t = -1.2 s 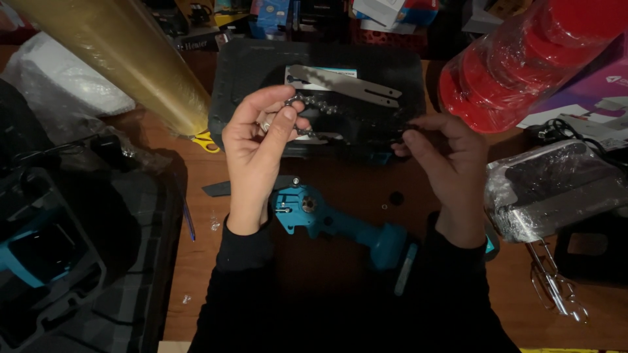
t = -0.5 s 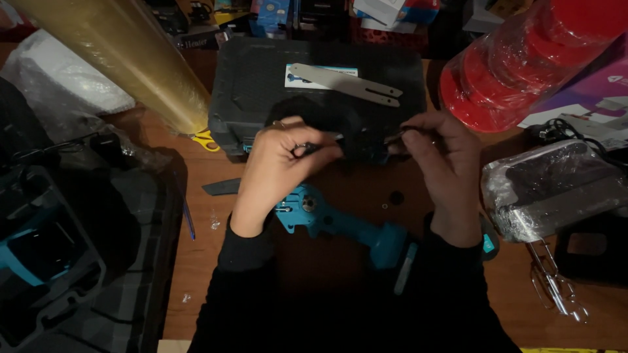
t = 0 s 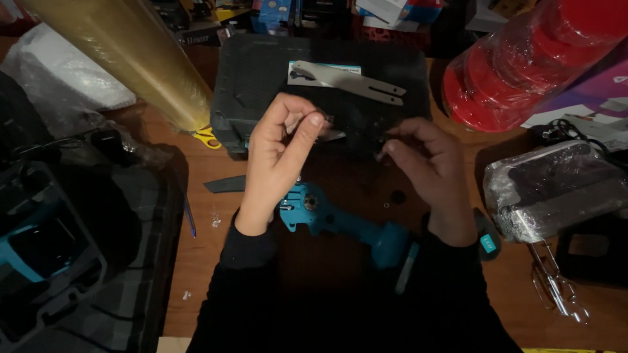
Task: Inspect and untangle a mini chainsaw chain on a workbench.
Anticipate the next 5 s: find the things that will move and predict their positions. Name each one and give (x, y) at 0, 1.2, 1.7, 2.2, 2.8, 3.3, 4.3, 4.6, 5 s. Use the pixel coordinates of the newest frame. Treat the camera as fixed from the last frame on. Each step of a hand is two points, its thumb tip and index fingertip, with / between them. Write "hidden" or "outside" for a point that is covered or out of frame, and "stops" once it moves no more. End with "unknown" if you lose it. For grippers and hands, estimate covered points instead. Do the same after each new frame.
dark metal chainsaw chain: (355, 129) (366, 154) (357, 153) (364, 156) (378, 144) (354, 139) (360, 128) (346, 133) (348, 145)
left hand: (318, 117)/(317, 118) (352, 148)/(351, 135) (351, 143)/(352, 125) (360, 152)/(363, 133) (363, 155)/(369, 134) (346, 135)/(347, 120) (325, 127)/(325, 116) (327, 126)/(329, 117) (340, 133)/(342, 122)
right hand: (390, 144)/(387, 136) (386, 149)/(382, 142) (370, 156)/(372, 142) (378, 152)/(374, 147) (392, 136)/(391, 135) (372, 154)/(389, 140) (426, 116)/(431, 107) (372, 157)/(374, 130) (356, 172)/(359, 154)

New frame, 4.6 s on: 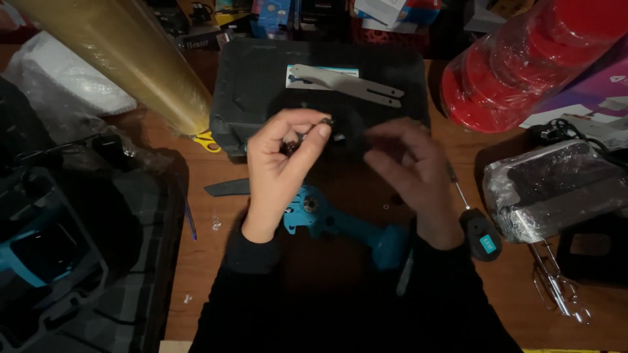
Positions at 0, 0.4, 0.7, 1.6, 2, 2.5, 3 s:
dark metal chainsaw chain: (343, 135) (345, 147) (345, 145) (353, 134) (360, 132) (334, 122) (352, 143)
left hand: (325, 128)/(326, 119) (338, 135)/(340, 124) (326, 128)/(328, 119) (325, 129)/(327, 120) (319, 126)/(320, 120) (300, 117)/(299, 113) (342, 137)/(342, 126)
right hand: (369, 158)/(372, 132) (354, 173)/(357, 156) (359, 163)/(360, 151) (384, 143)/(387, 135) (422, 125)/(435, 115) (382, 144)/(379, 133) (366, 167)/(364, 128)

